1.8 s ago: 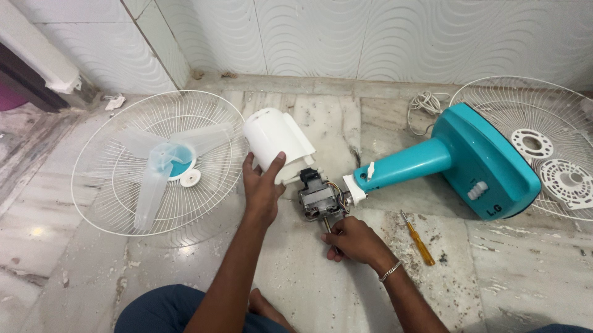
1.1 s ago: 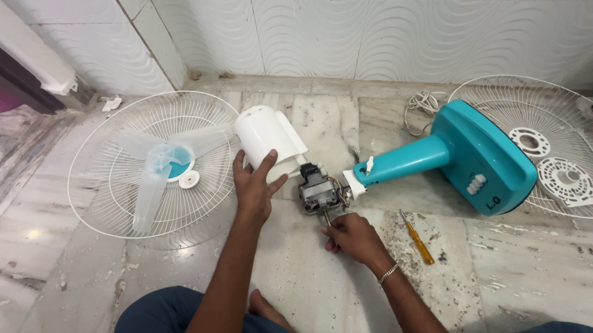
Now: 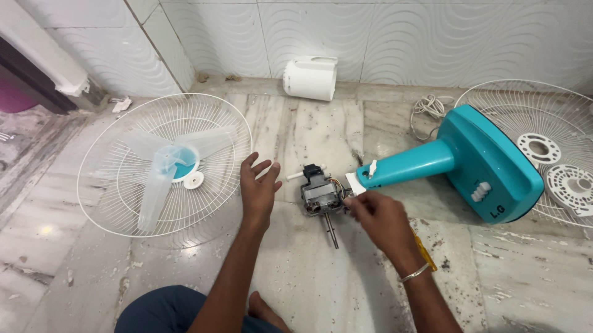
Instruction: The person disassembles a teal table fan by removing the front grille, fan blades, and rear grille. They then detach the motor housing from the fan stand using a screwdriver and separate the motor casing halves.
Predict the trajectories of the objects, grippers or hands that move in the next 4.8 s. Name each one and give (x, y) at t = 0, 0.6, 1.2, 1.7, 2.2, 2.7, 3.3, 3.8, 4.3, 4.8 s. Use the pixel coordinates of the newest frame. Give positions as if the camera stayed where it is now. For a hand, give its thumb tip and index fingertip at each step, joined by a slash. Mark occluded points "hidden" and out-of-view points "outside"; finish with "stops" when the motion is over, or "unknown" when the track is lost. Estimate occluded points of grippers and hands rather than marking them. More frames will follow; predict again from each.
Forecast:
white plastic motor cover: (310, 79) (310, 79) (310, 66) (304, 76) (276, 83) (314, 148) (368, 163) (343, 158) (321, 156) (322, 163)
left hand: (276, 165)/(256, 154) (317, 154)/(308, 133) (318, 97)/(324, 60) (313, 94)/(320, 86) (276, 122)/(274, 115) (313, 198)/(310, 191) (354, 222)/(346, 204) (304, 178)/(308, 165) (307, 179)/(291, 160) (305, 188)/(295, 152)
right hand: (349, 202)/(355, 208) (363, 185)/(366, 174) (362, 180)/(367, 166) (361, 186)/(366, 172) (366, 179)/(372, 165) (373, 180)/(364, 170) (380, 186)/(385, 169) (366, 188)/(379, 158) (339, 204)/(376, 155) (357, 199)/(363, 178)

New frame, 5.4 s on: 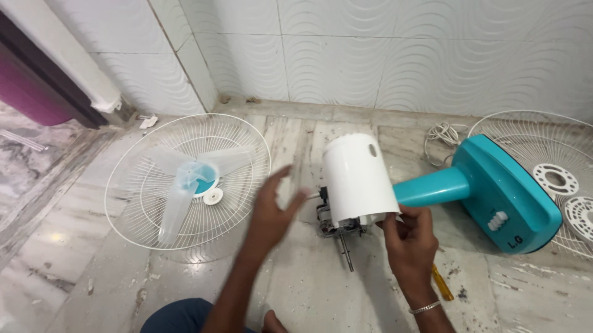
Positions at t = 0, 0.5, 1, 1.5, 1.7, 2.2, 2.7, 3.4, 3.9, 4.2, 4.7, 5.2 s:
white plastic motor cover: (359, 179) (361, 176) (362, 178) (359, 179) (359, 179) (358, 179) (355, 178) (327, 177) (250, 143) (219, 149) (242, 158) (240, 159)
left hand: (304, 196)/(289, 170) (196, 203)/(169, 191) (199, 213)/(170, 202) (207, 209)/(171, 204) (210, 210)/(175, 207) (216, 210)/(178, 206) (306, 206)/(270, 163) (349, 220)/(297, 183) (266, 170)/(221, 146) (237, 167)/(192, 161) (256, 177)/(218, 159) (211, 188)/(205, 176)
right hand: (388, 215)/(398, 206) (386, 212)/(397, 204) (386, 213)/(396, 205) (383, 212)/(391, 207) (382, 213)/(393, 207) (381, 213)/(390, 208) (378, 218)/(388, 211) (353, 237)/(350, 211) (365, 228)/(385, 197) (359, 237)/(376, 203) stops

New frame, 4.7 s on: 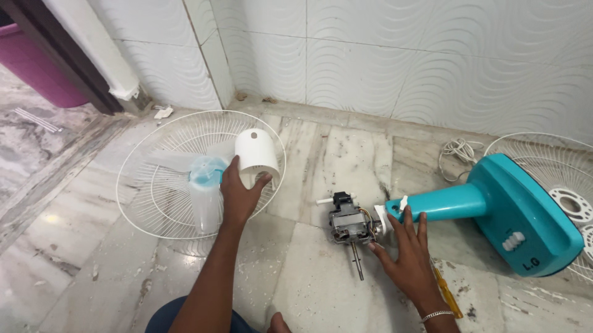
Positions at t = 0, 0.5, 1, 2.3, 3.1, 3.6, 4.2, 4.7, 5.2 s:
translucent three-blade fan propeller: (206, 173) (207, 169) (207, 168) (207, 172) (196, 164) stops
left hand: (270, 176)/(234, 156) (223, 184)/(218, 172) (236, 200)/(226, 185) (229, 203)/(181, 180) (192, 208)/(166, 186) (218, 196)/(200, 176) (223, 215)/(217, 206) (203, 208)/(175, 184) (196, 214)/(169, 186)

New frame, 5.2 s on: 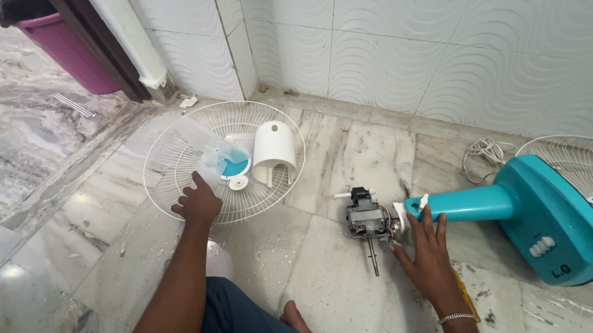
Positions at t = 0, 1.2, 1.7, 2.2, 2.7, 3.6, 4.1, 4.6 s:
yellow-handled screwdriver: (465, 297) (465, 297) (465, 297) (462, 285) (467, 284) (461, 264) (457, 272) (467, 288)
teal fan stand with motor: (509, 205) (509, 205) (509, 205) (509, 205) (514, 214) (491, 216) stops
left hand: (215, 201)/(191, 173) (308, 224)/(296, 185) (343, 227)/(339, 190) (411, 250)/(391, 197) (401, 240)/(408, 216) (392, 250)/(383, 216) (403, 242)/(391, 213) (397, 241)/(392, 211)
right hand: (391, 248)/(410, 213) (407, 240)/(427, 207) (475, 276)/(499, 243) (459, 305)/(476, 285) (467, 304)/(472, 285) (452, 273)/(463, 259) (457, 286)/(464, 276) (475, 265)/(483, 265)

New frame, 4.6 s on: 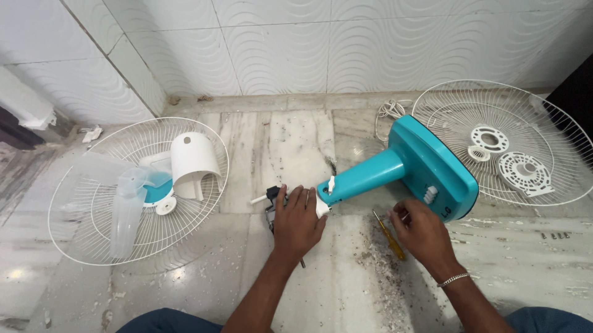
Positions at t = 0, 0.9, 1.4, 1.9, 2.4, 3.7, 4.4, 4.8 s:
teal fan stand with motor: (398, 167) (393, 168) (388, 163) stops
small white wing knob: (331, 184) (331, 184) hidden hidden hidden (326, 159) (326, 153) (326, 150)
left hand: (324, 216)/(312, 190) (317, 201)/(303, 173) (314, 190)/(327, 172) (318, 190)/(324, 179) (318, 189)/(324, 180) (320, 183)/(321, 175) (313, 192)/(322, 173) (310, 182)/(319, 170)
right hand: (391, 215)/(398, 212) (382, 215)/(384, 193) (338, 211)/(350, 161) (344, 218)/(350, 166) stops

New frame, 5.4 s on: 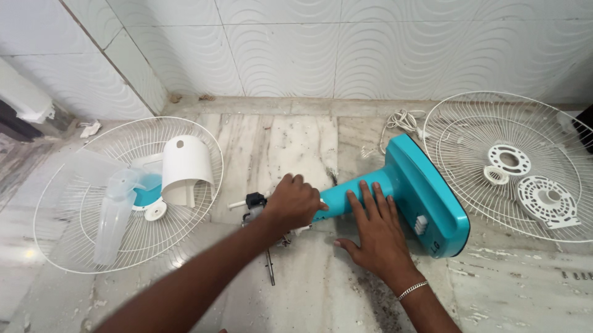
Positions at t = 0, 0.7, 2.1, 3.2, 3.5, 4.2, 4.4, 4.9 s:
left hand: (327, 208)/(306, 201) (314, 209)/(303, 191) (304, 210)/(325, 191) (307, 212)/(316, 199) (317, 216)/(313, 198) (293, 214)/(318, 200) (314, 214)/(317, 202) (316, 203)/(309, 202)
right hand: (336, 243)/(349, 188) (341, 244)/(347, 189) (343, 241)/(349, 189) (343, 242)/(349, 190) (343, 240)/(349, 190) (414, 191)/(426, 168) (415, 191)/(424, 174) (417, 189)/(426, 175)

